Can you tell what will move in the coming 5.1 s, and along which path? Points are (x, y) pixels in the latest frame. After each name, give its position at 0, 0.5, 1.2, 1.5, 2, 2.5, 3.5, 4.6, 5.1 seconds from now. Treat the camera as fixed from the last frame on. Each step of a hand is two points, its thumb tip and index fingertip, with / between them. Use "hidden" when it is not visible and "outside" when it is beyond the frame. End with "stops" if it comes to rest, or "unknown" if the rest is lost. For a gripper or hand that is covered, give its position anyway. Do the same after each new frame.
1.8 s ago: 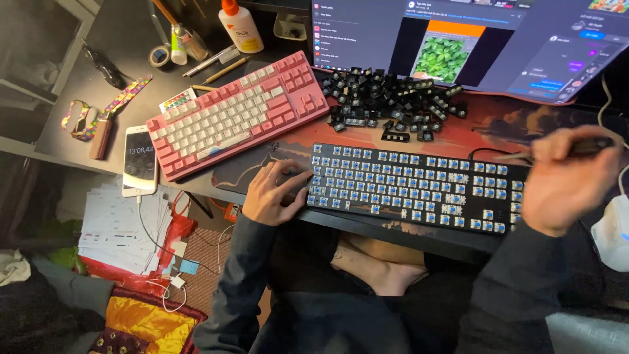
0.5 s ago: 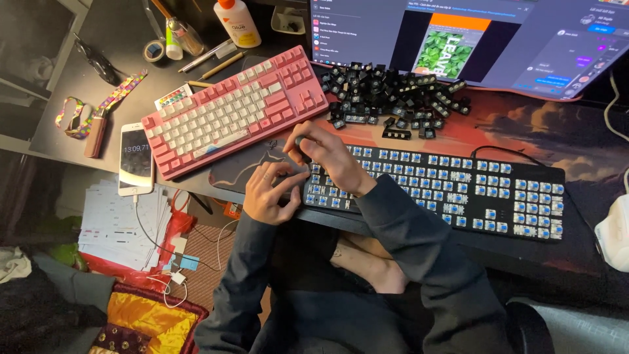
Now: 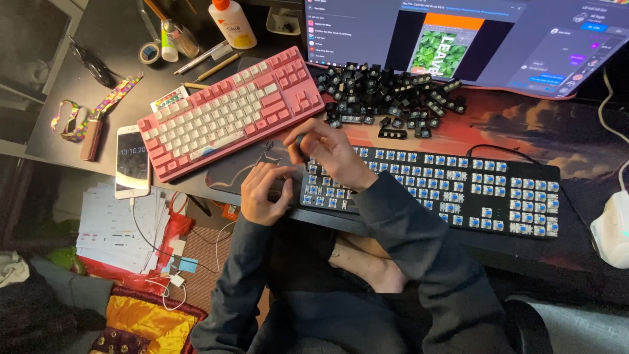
black-handled screwdriver: (301, 148) (301, 158) (290, 167) (297, 158) (298, 156) (299, 163) (298, 155) (296, 161) (295, 160)
left hand: (289, 178)/(296, 168) (308, 163)/(299, 157) (309, 172)/(300, 159) (304, 168)/(304, 168) (315, 176)/(296, 138) (315, 169)/(303, 160) (313, 166)/(292, 132) (295, 160)/(300, 153) (299, 162)/(301, 157)
right hand: (306, 142)/(288, 142) (281, 173)/(287, 140) (281, 169)/(278, 166) (285, 166)/(283, 158) (295, 167)/(290, 155) (290, 180)/(298, 159) (289, 168)/(290, 156) (287, 169)/(281, 159) (292, 162)/(293, 160)

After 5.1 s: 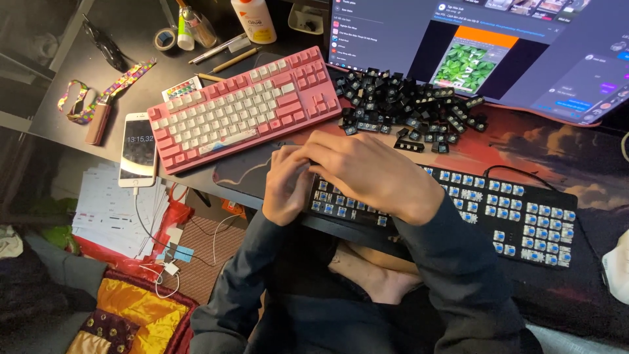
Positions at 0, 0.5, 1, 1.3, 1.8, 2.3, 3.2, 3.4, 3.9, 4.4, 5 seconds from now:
black-handled screwdriver: (311, 162) (329, 149) (350, 134) (355, 132) (375, 126) (372, 131) stops
left hand: (312, 164)/(315, 159) (272, 149)/(268, 148) (278, 151)/(272, 146) (291, 155)/(286, 151) (320, 199)/(320, 194) (317, 210)/(318, 202) (318, 205)/(317, 200) (320, 203)/(316, 197) (318, 205)/(316, 200) (319, 204)/(317, 199) (315, 202)/(312, 196)
right hand: (309, 165)/(310, 163) (314, 162)/(306, 147) (347, 144)/(343, 125) (350, 145)/(348, 125) (370, 139)/(368, 114) (367, 140)/(366, 119) stops

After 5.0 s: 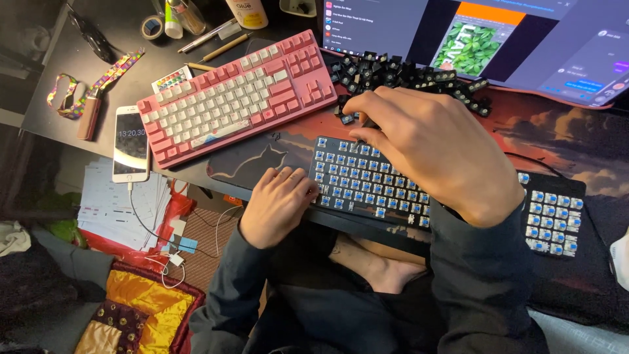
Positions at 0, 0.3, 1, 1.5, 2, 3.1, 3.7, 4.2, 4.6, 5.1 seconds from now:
black-handled screwdriver: (366, 121) (365, 121) (364, 121) (363, 122) (363, 125) (354, 139) (343, 146) (315, 179) (313, 184) (310, 193)
left hand: (312, 193)/(309, 186) (313, 195)/(311, 190) (309, 198)/(309, 191) (312, 199)/(311, 186) (312, 200)/(313, 190) (314, 203)/(313, 191) (312, 200)/(312, 192) (313, 217)/(310, 199) (312, 220)/(311, 202) (311, 221)/(311, 205)
right hand: (358, 130)/(358, 110) (358, 130)/(357, 110) (357, 132)/(357, 109) (355, 132)/(355, 112) (354, 133)/(352, 113) (350, 149)/(345, 124) (343, 156)/(338, 132) (320, 189)/(324, 176) (317, 193)/(319, 181) (315, 206)/(314, 193)

